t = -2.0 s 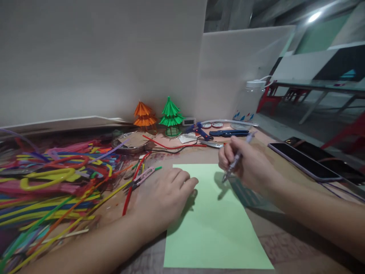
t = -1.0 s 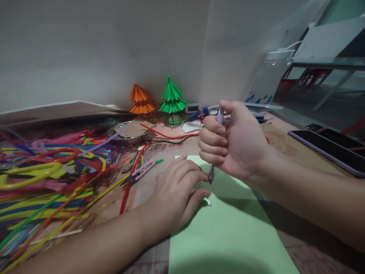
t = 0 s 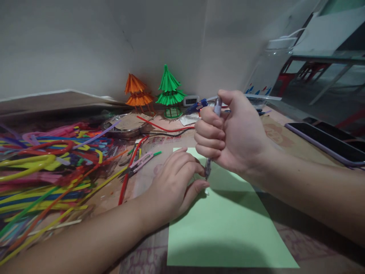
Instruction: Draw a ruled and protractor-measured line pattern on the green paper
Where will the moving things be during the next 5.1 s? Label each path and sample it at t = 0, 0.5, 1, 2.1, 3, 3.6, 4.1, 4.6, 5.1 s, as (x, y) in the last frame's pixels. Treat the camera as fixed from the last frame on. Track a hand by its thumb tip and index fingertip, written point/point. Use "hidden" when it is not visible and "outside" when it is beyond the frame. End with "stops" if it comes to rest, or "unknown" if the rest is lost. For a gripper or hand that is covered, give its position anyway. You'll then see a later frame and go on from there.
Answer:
purple pen: (213, 138) (214, 138) (213, 139) (213, 139) (231, 127) (236, 151) (241, 146) (243, 146) (240, 151)
green paper sheet: (220, 202) (220, 202) (220, 202) (220, 202) (220, 202) (227, 207) (230, 209) stops
clear triangular ruler: hidden hidden hidden hidden hidden (205, 197) (212, 183) (219, 182) (216, 194)
left hand: (208, 181)/(203, 179) (208, 181)/(203, 180) (207, 180)/(203, 181) (207, 181)/(203, 182) (208, 194)/(203, 172) (201, 209)/(194, 189) (227, 217)/(224, 194) (206, 194)/(206, 186) (197, 179)/(202, 185)
right hand: (214, 87)/(226, 123) (217, 83)/(227, 123) (214, 88)/(227, 123) (213, 91)/(227, 123) (221, 67)/(213, 96) (211, 148)/(220, 146) (212, 145)/(212, 145) (212, 141)/(211, 145) (220, 145)/(212, 151)

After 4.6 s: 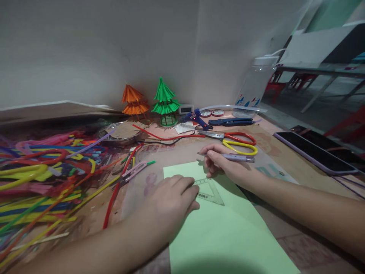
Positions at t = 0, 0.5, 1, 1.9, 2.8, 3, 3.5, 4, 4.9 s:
purple pen: (230, 157) (228, 162) (234, 178) (221, 185) (221, 173) (226, 165) (228, 166) (225, 174) (228, 173)
clear triangular ruler: (209, 191) (205, 204) (197, 227) (188, 223) (191, 189) (194, 188) (195, 190) (194, 187) (191, 190)
left hand: (197, 204)/(198, 195) (189, 188)/(193, 194) (185, 199)/(195, 212) (194, 198)/(198, 208) (211, 230)/(207, 201) (211, 227)/(206, 198) (208, 227)/(205, 203) (201, 230)/(195, 193) (205, 232)/(195, 195)
right hand: (202, 152)/(202, 154) (209, 156)/(202, 161) (217, 191)/(212, 178) (198, 193)/(206, 178) (205, 171)/(212, 171) (207, 161)/(213, 164) (206, 160)/(212, 165) (205, 168)/(209, 171) (205, 166)/(208, 171)

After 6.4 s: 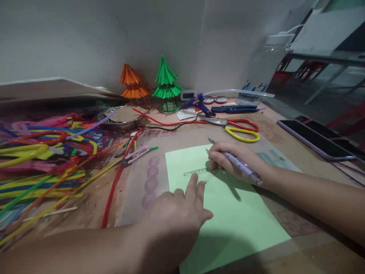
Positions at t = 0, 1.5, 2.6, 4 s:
purple pen: (236, 162) (245, 145) (209, 149) (216, 152)
left hand: (206, 210)/(200, 184) (199, 202)/(201, 183) (204, 203)/(199, 180) (204, 203)/(200, 183)
right hand: (208, 155)/(212, 164) (218, 134)/(212, 145) (179, 161)/(192, 163) (189, 161)/(201, 165)

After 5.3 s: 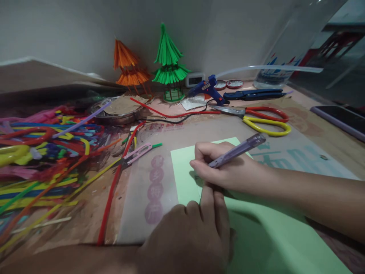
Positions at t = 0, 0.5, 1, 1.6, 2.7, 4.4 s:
purple pen: (231, 155) (249, 139) (294, 143) (258, 150) (279, 152) (297, 143)
clear triangular ruler: (199, 181) (209, 182) (209, 182) (207, 184) (208, 183) (211, 183)
left hand: (221, 220)/(217, 192) (222, 220)/(218, 190) (215, 220)/(218, 192) (218, 220)/(217, 192) (219, 222)/(217, 193) (211, 217)/(216, 193)
right hand: (191, 167)/(206, 171) (203, 151)/(219, 157) (239, 151)/(255, 158) (210, 160)/(227, 166) (226, 159)/(247, 164) (242, 153)/(263, 158)

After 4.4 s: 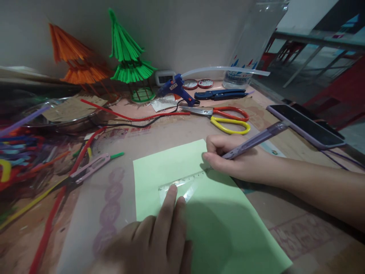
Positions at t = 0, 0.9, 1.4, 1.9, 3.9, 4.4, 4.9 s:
purple pen: (248, 145) (247, 145) (243, 145) hidden (261, 155) (261, 155) (257, 160)
clear triangular ruler: (178, 190) (178, 189) (180, 186) (181, 183) hidden hidden hidden

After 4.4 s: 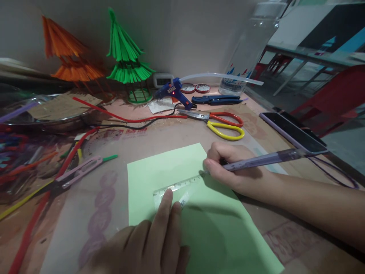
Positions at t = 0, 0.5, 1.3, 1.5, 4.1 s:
purple pen: (255, 161) (252, 166) (252, 151) (216, 169) (197, 147)
clear triangular ruler: hidden hidden (192, 185) (189, 187) (173, 174)
right hand: (203, 163)/(217, 171) (203, 164)/(218, 173) (206, 145)/(208, 157) (208, 147)/(200, 145) (260, 146)/(253, 138)

